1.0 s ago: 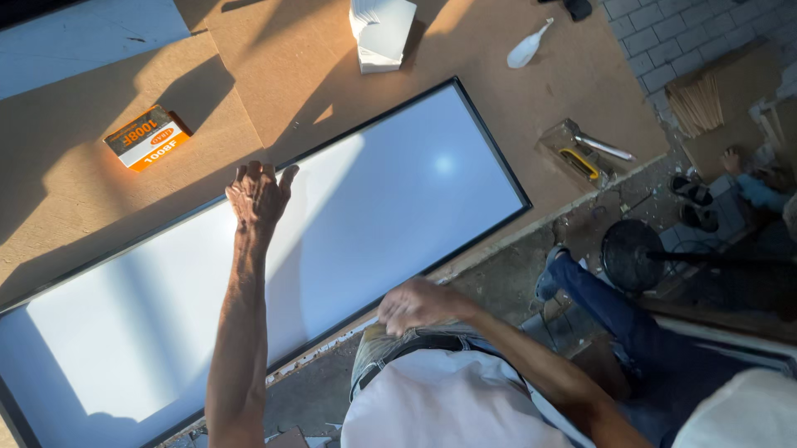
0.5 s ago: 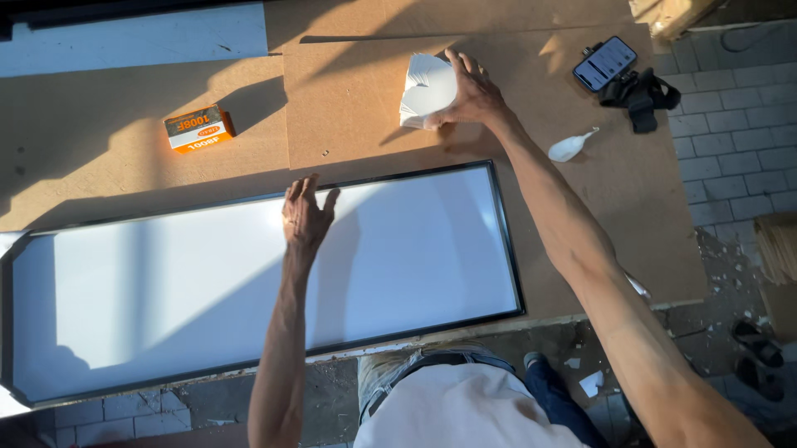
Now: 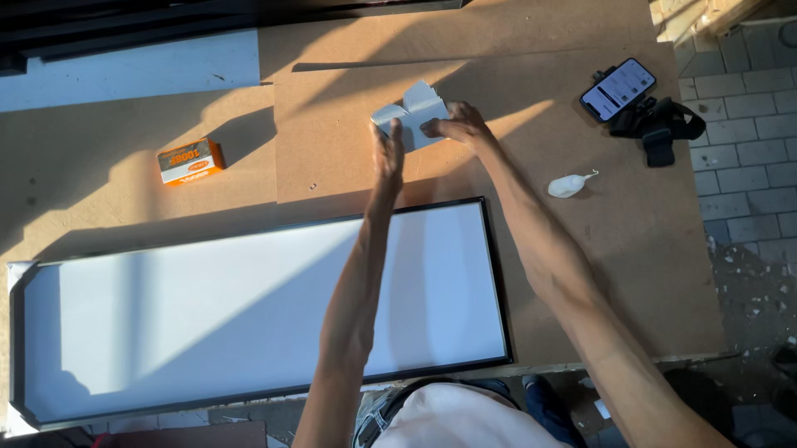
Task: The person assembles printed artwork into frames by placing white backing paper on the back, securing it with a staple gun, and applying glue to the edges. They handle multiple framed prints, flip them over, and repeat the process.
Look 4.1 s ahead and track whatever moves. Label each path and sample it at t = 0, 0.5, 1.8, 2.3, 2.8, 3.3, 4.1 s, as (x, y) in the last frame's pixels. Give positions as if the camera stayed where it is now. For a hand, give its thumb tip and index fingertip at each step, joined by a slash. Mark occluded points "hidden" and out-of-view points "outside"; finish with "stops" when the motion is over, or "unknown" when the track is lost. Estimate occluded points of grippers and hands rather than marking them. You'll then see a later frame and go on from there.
white notched corner card: hidden hidden (512, 192) (497, 203) (500, 198) (497, 187) (480, 218)
left hand: (398, 105)/(388, 92) (389, 132)/(351, 124) (501, 169)/(494, 171) (482, 195)/(485, 173) (482, 180)/(478, 172) (482, 167)/(477, 167) (458, 208)/(454, 209)
right hand: (401, 128)/(421, 112) (425, 121)/(437, 106) (535, 200)/(546, 181) (517, 209)/(531, 191) (514, 202)/(530, 184) (517, 187)/(527, 173) (495, 229)/(497, 221)

